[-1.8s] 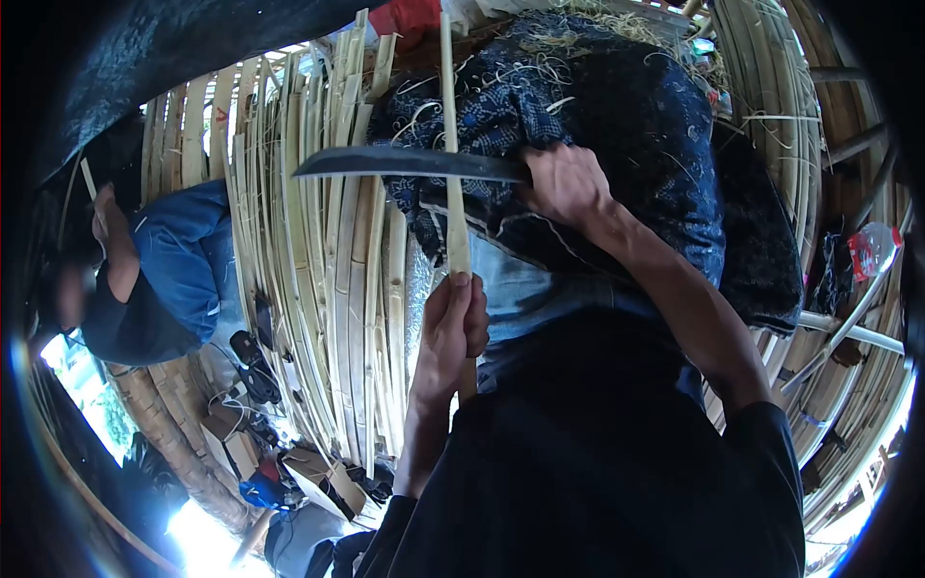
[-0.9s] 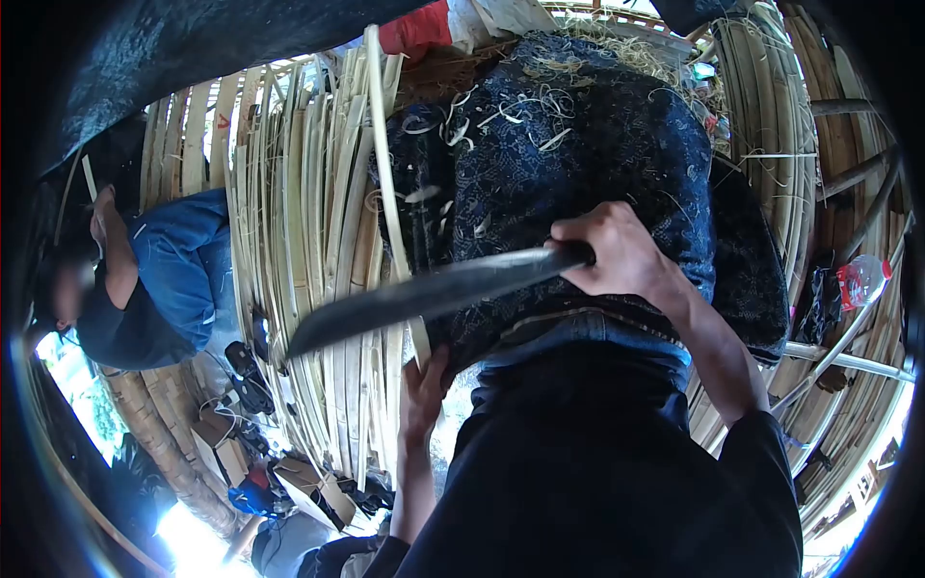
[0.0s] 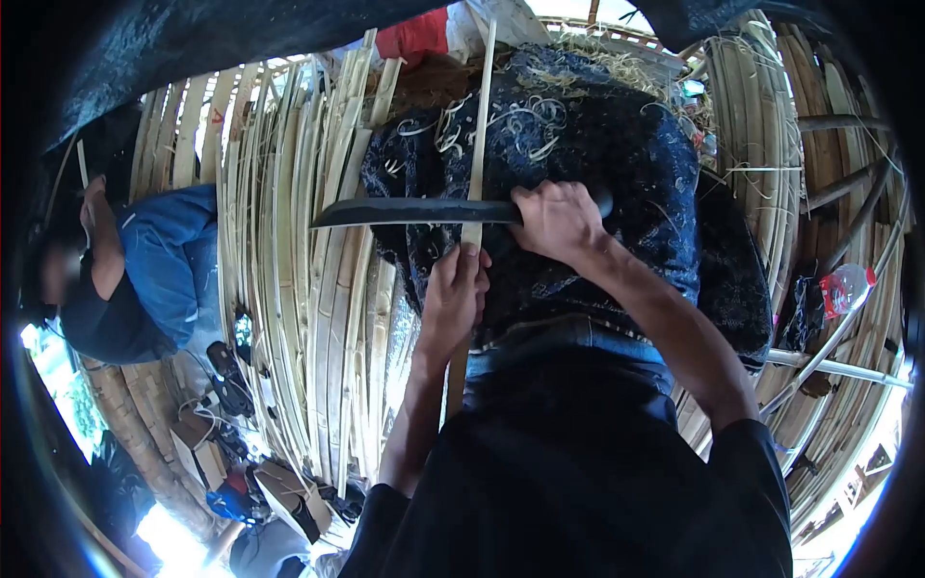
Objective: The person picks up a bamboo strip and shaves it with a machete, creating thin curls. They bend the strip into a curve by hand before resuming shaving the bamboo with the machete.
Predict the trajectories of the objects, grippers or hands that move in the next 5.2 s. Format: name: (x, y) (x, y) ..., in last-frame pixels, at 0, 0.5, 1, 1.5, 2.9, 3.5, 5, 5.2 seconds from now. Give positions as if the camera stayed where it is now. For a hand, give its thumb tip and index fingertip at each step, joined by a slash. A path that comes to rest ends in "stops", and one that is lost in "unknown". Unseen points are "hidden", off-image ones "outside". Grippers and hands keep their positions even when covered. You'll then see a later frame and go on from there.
machete with dark blade: (455, 211) (456, 237) (454, 190) (439, 231) (452, 170) (502, 53) (438, 203) (444, 207)
thin bamboo strip: (471, 238) (466, 261) (455, 325) (463, 287) (440, 355) (440, 231) (466, 245) (468, 243)
left hand: (474, 247)/(488, 267) (466, 282)/(477, 304) (454, 387)/(458, 396) (464, 339)/(478, 342) (409, 470)/(420, 488) (437, 312)/(461, 314) (480, 270)/(467, 276) (473, 273)/(464, 271)
right hand: (515, 221)/(528, 205) (522, 230)/(526, 223) (526, 215)/(530, 205) (506, 227)/(517, 213) (526, 186)/(534, 184) (552, 130)/(568, 123) (520, 235)/(528, 215) (525, 227)/(537, 208)

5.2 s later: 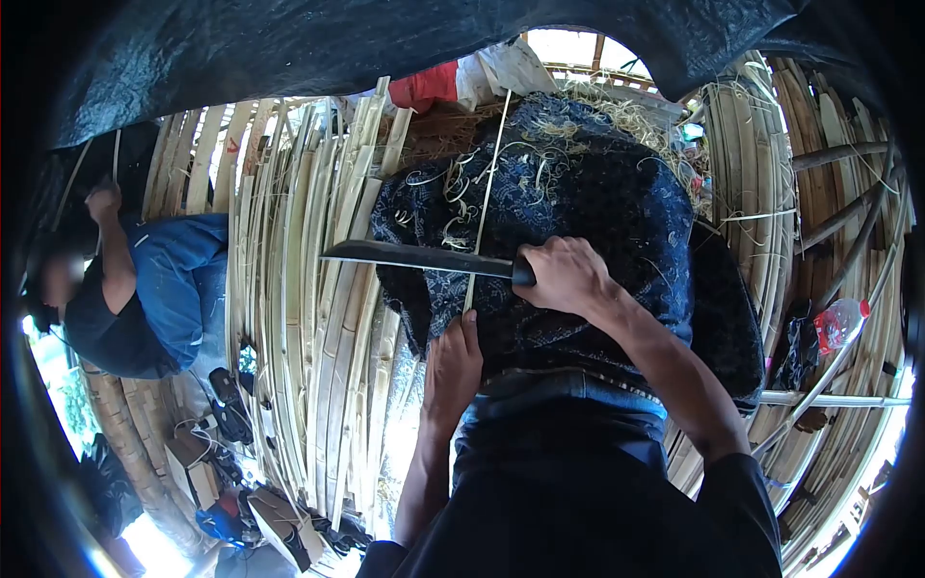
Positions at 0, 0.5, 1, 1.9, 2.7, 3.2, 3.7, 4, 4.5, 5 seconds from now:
machete with dark blade: (448, 262) (448, 265) (450, 281) (466, 194) (545, 114) (466, 268) (455, 285) (457, 289) (475, 215) (531, 124)
thin bamboo strip: (470, 296) (467, 304) (458, 357) (437, 380) (452, 310) (480, 314) (473, 316) (471, 341) (451, 406) (445, 368)
left hand: (473, 326)/(466, 323) (471, 337)/(466, 315) (459, 400)/(461, 405) (439, 438)/(438, 437) (448, 369)/(471, 374) (490, 360)/(480, 358) (472, 355)/(472, 332) (476, 388)/(467, 382) (429, 490)/(427, 501) (434, 420)/(453, 443)
right hand: (525, 283)/(536, 265) (525, 282)/(538, 266) (528, 279)/(538, 265) (534, 225)/(548, 223) (561, 210)/(580, 223) (543, 286)/(549, 273) (539, 299)/(545, 280) (539, 296)/(547, 281) (539, 259)/(553, 249) (555, 218)/(575, 236)

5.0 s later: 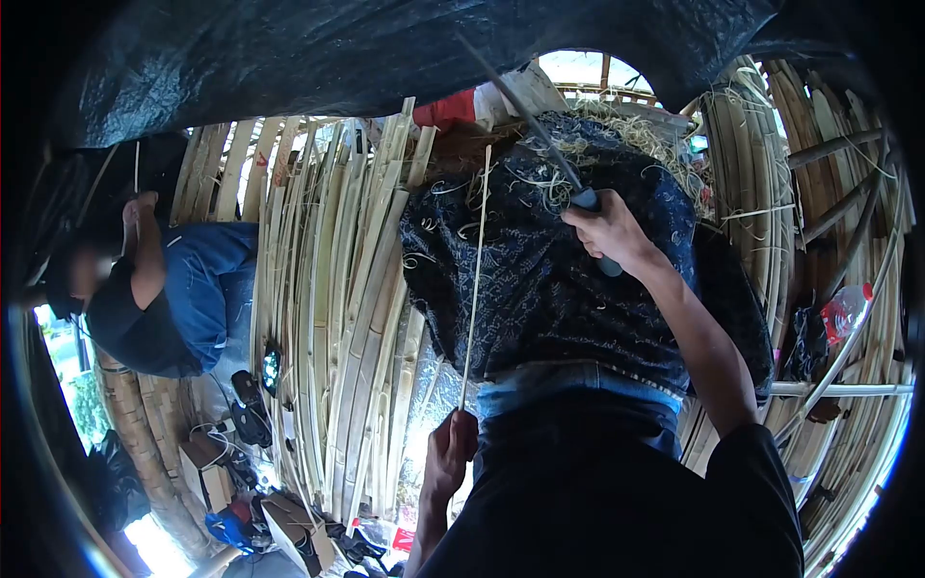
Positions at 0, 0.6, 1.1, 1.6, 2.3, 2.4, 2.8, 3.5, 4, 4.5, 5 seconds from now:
machete with dark blade: (542, 137) (483, 284) (482, 255) (480, 230) (474, 261) (480, 252) (485, 227) (479, 251) (474, 280) stops
thin bamboo strip: (468, 361) (493, 308) (477, 367) (455, 390) (488, 308) (486, 333) (456, 393) (517, 273) (503, 271) (495, 289) (497, 291)
left hand: (457, 410)/(474, 435) (493, 325)/(499, 360) (474, 399)/(478, 426) (444, 453)/(445, 472) (492, 331)/(490, 344) (489, 353)/(487, 365) (447, 456)/(446, 465) (515, 294)/(515, 318) (505, 293)/(507, 320) (496, 318)/(499, 347) (499, 328)/(502, 357)
right hand: (566, 220)/(585, 236) (558, 286)/(558, 270) (561, 273)/(560, 258) (555, 263)/(563, 254) (556, 281)/(557, 266) (559, 280)/(559, 266) (562, 264)/(566, 256) (560, 275)/(561, 263) (555, 287)/(556, 274) (556, 286)/(555, 271) (560, 275)/(560, 260)

